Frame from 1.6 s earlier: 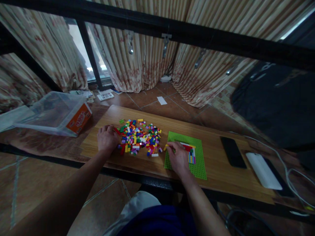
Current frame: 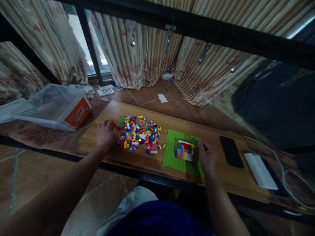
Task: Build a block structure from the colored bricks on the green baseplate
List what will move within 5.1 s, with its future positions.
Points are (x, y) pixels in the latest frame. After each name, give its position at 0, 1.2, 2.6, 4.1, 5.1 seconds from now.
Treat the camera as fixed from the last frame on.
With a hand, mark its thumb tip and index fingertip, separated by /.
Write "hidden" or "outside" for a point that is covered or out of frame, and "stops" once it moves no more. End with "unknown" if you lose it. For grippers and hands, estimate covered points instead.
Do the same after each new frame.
right hand: (199, 143)/(196, 142) (197, 143)/(190, 144) (146, 153)/(146, 151) (186, 146)/(184, 145) (182, 142)/(182, 143)

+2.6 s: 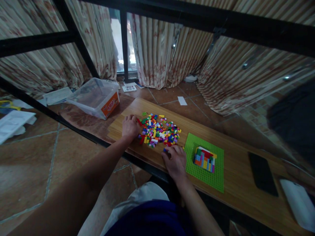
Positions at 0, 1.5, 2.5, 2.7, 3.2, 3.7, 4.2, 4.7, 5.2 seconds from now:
pale blue brick: hidden (205, 153) (200, 149) (199, 148) (201, 149) (199, 150) hidden hidden hidden
right hand: (164, 151)/(164, 150) (208, 153)/(205, 152) (203, 149)/(202, 149) (203, 148)/(201, 148) (205, 148)/(203, 147) (210, 152)/(207, 147) (196, 156)/(198, 148) (195, 156)/(196, 148) (166, 137)/(165, 132)

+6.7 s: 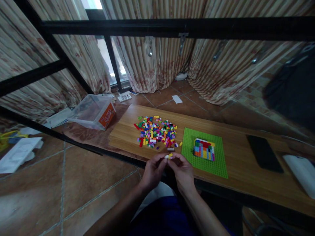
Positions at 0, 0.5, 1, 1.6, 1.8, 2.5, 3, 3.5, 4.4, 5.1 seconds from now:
small white brick: (167, 157) (166, 155) (160, 152) (163, 144) (167, 148) (217, 158) (217, 148) (212, 143) stops
left hand: (167, 161)/(169, 157) (167, 157)/(169, 160) (163, 153)/(162, 158) (165, 145)/(165, 149) (170, 150)/(171, 153) (153, 145)/(151, 145) (131, 135)/(131, 133) (133, 136)/(133, 134) stops
right hand: (167, 160)/(170, 156) (168, 156)/(166, 156) (174, 151)/(173, 151) (177, 149)/(176, 144) (172, 151)/(170, 148) (217, 159)/(212, 158) (219, 149)/(214, 148) (214, 146)/(210, 146) (210, 140)/(208, 141) (212, 140)/(208, 142)

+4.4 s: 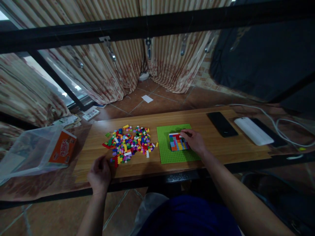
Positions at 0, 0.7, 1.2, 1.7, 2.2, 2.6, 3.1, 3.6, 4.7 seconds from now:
left hand: (105, 160)/(105, 157) (104, 160)/(106, 157) (105, 154)/(105, 154) (106, 152)/(108, 152) (106, 152)/(108, 151) (106, 152)/(109, 152) (106, 152)/(109, 152) (107, 152)/(108, 145) (108, 155)/(109, 152)
right hand: (180, 133)/(180, 133) (181, 132)/(180, 134) (183, 132)/(181, 134) (186, 131)/(186, 132) (143, 153)/(142, 151) (140, 145)/(138, 145) (128, 141)/(127, 141) (127, 130)/(127, 128) (130, 135)/(126, 136)

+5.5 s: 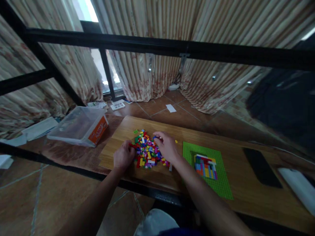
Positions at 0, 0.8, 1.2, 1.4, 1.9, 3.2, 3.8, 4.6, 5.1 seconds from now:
dark blue brick: (156, 137) (223, 178) (214, 165) (214, 165) (215, 166) stops
dark green brick: hidden hidden hidden hidden hidden hidden hidden (140, 144) (191, 168)
left hand: (132, 148)/(132, 146) (133, 145)/(130, 143) (133, 145)/(130, 142) (132, 145)/(130, 143) (132, 146)/(130, 143) (132, 146)/(130, 143) (132, 148)/(133, 147) (132, 149)/(133, 146) (132, 137)/(130, 132)
right hand: (156, 140)/(152, 137) (225, 182)/(222, 176) (215, 168)/(216, 165) (214, 167)/(215, 165) (222, 165)/(217, 165) (236, 167)/(221, 168) (166, 147)/(162, 146) (141, 145)/(136, 142) (190, 171)/(188, 171)

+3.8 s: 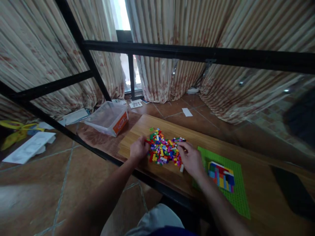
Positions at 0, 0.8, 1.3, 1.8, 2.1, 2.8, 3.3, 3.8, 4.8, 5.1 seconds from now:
dark green brick: hidden (153, 140) (203, 171) (225, 190) (240, 203) (237, 192) (225, 176) stops
left hand: (146, 143)/(147, 142) (145, 143)/(147, 142) (147, 133)/(146, 128) (164, 131)/(166, 131) (171, 137)/(173, 137) (174, 158)/(174, 153) (172, 173)/(173, 170) (173, 176)/(175, 174) (170, 169)/(169, 166) (167, 164)/(166, 161)
right hand: (179, 147)/(175, 145) (154, 141)/(150, 138) (201, 173)/(199, 174) unknown

